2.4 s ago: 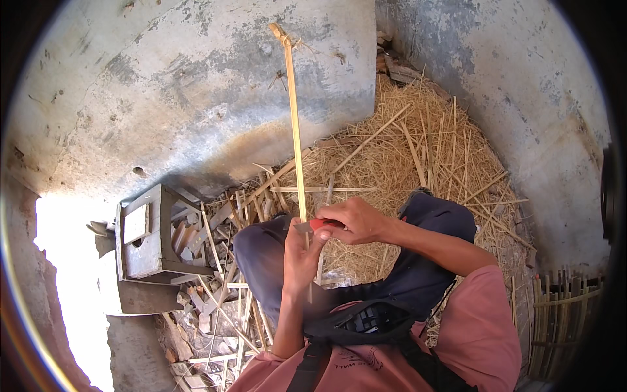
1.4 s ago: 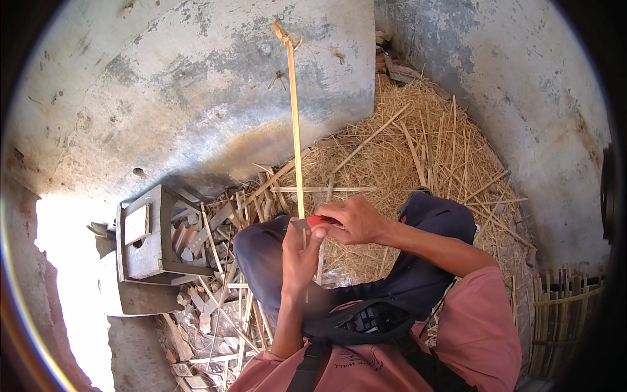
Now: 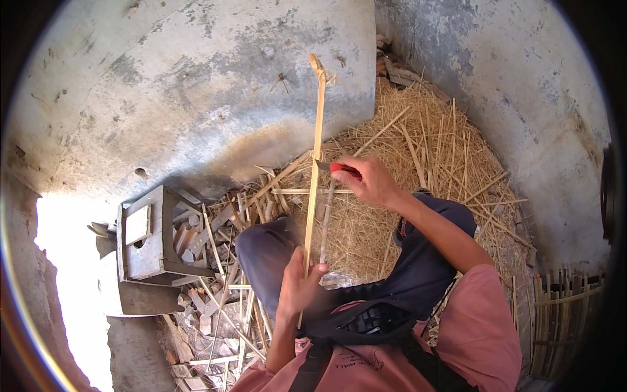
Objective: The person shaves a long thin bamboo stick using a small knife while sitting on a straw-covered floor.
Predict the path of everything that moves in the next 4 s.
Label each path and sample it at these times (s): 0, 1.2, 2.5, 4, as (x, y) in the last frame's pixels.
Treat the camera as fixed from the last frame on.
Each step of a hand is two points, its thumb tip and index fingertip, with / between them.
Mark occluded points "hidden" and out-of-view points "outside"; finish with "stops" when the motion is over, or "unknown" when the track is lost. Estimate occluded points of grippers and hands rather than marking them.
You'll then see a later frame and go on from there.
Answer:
long thin bamboo stick: (313, 186) (320, 190) (332, 185) (316, 156)
small red-handled knife: (338, 168) (338, 158) (347, 157) (325, 209)
left hand: (327, 263)/(310, 266) (307, 273)/(306, 279) (315, 255)/(311, 252) (321, 222)/(326, 229)
right hand: (334, 175)/(338, 168) (336, 164)/(341, 161) (342, 167)/(345, 161) (324, 220)/(328, 209)

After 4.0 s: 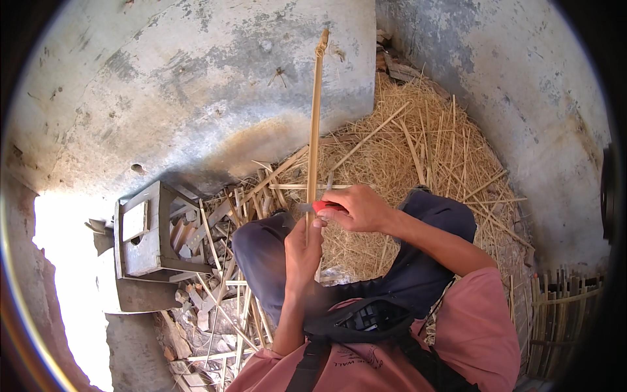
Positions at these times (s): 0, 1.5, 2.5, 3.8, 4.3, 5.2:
long thin bamboo stick: (313, 152) (224, 211) (311, 223) (307, 118) stops
small red-handled knife: (322, 206) (344, 185) (399, 138) (328, 201) stops
left hand: (318, 220)/(323, 226) (309, 210)/(309, 203) (247, 270)/(240, 271) (321, 220)/(296, 209) (324, 214)/(298, 206) (323, 214)/(297, 206)
right hand: (321, 217)/(325, 206) (341, 199)/(340, 186) (394, 163)/(391, 146) (329, 212)/(331, 197) stops

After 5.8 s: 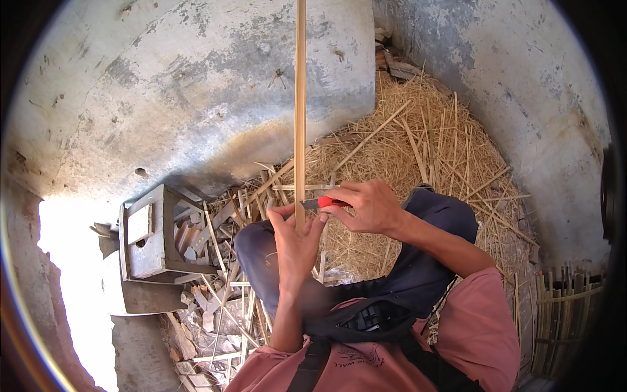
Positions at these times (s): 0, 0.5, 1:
long thin bamboo stick: (300, 118) (306, 126) (308, 131)
small red-handled knife: (326, 202) (331, 192) (332, 186)
left hand: (323, 214)/(296, 210) (321, 223)/(297, 218) (313, 227)/(297, 226)
right hand: (328, 211)/(327, 197) (328, 202)/(330, 190) (329, 196)/(332, 183)

